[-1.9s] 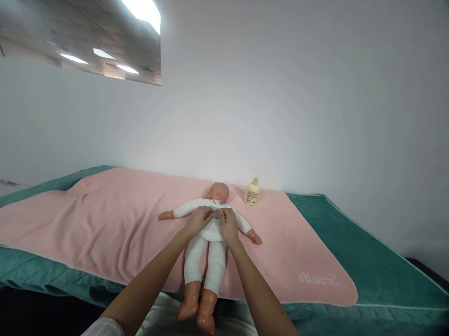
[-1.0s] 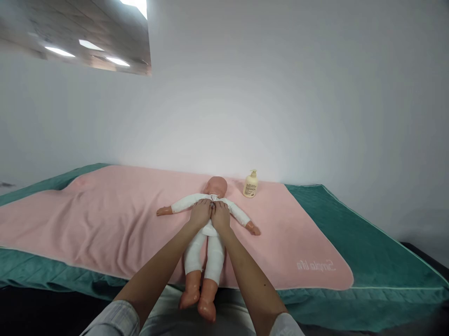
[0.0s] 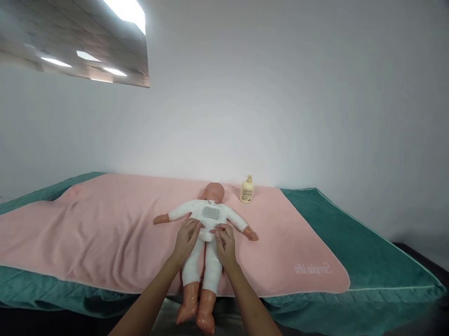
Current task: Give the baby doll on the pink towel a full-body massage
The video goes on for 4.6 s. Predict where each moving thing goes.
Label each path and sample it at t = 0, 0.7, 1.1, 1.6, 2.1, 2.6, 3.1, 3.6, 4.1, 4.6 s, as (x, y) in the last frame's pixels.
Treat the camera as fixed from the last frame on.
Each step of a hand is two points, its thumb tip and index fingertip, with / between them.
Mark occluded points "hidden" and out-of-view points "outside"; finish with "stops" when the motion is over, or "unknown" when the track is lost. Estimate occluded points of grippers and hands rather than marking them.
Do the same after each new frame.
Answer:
left hand: (200, 224)/(205, 228) (203, 225)/(207, 230) (203, 226)/(207, 227) (204, 226)/(207, 226) (202, 226)/(207, 223) (201, 213)/(205, 213) (208, 206)/(210, 208) (207, 207)/(210, 208) (208, 208)/(211, 205) (199, 215)/(204, 218)
right hand: (218, 230)/(210, 230) (218, 230)/(211, 229) (219, 229)/(212, 229) (219, 228)/(212, 227) (217, 229)/(212, 223) (224, 213)/(217, 212) (213, 207)/(209, 209) (213, 208)/(210, 208) (212, 208)/(211, 205) (222, 224)/(215, 224)

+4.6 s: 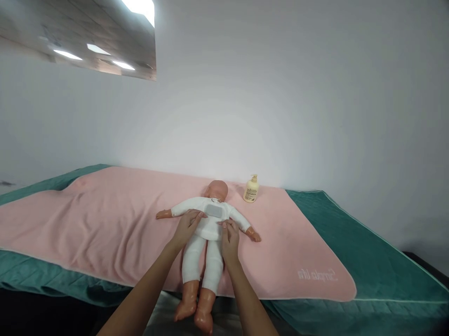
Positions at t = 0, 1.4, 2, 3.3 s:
left hand: (202, 213)/(207, 217) (207, 227)/(210, 225) (208, 225)/(210, 222) (211, 207)/(212, 205)
right hand: (225, 224)/(218, 223) (219, 227)/(213, 225) (218, 227)/(213, 223) (216, 208)/(214, 204)

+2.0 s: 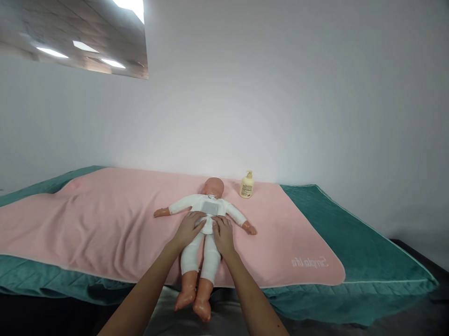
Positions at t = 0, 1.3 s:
left hand: (205, 220)/(207, 217) (208, 203)/(209, 202)
right hand: (216, 222)/(210, 218) (213, 204)/(211, 201)

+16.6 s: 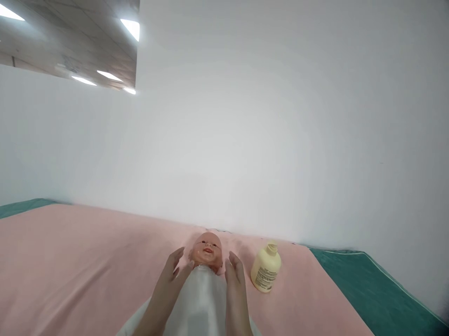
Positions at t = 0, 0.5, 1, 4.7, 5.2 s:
baby doll with white cloth body: (199, 317) (202, 294) (198, 306) outside outside
left hand: (189, 263)/(183, 251) (206, 232)/(206, 237) (205, 237)/(201, 237) unknown

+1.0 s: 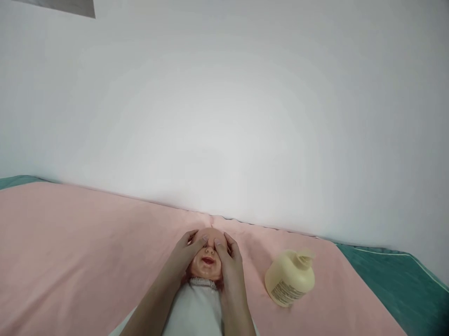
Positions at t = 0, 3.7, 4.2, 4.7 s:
baby doll with white cloth body: (194, 325) outside stops

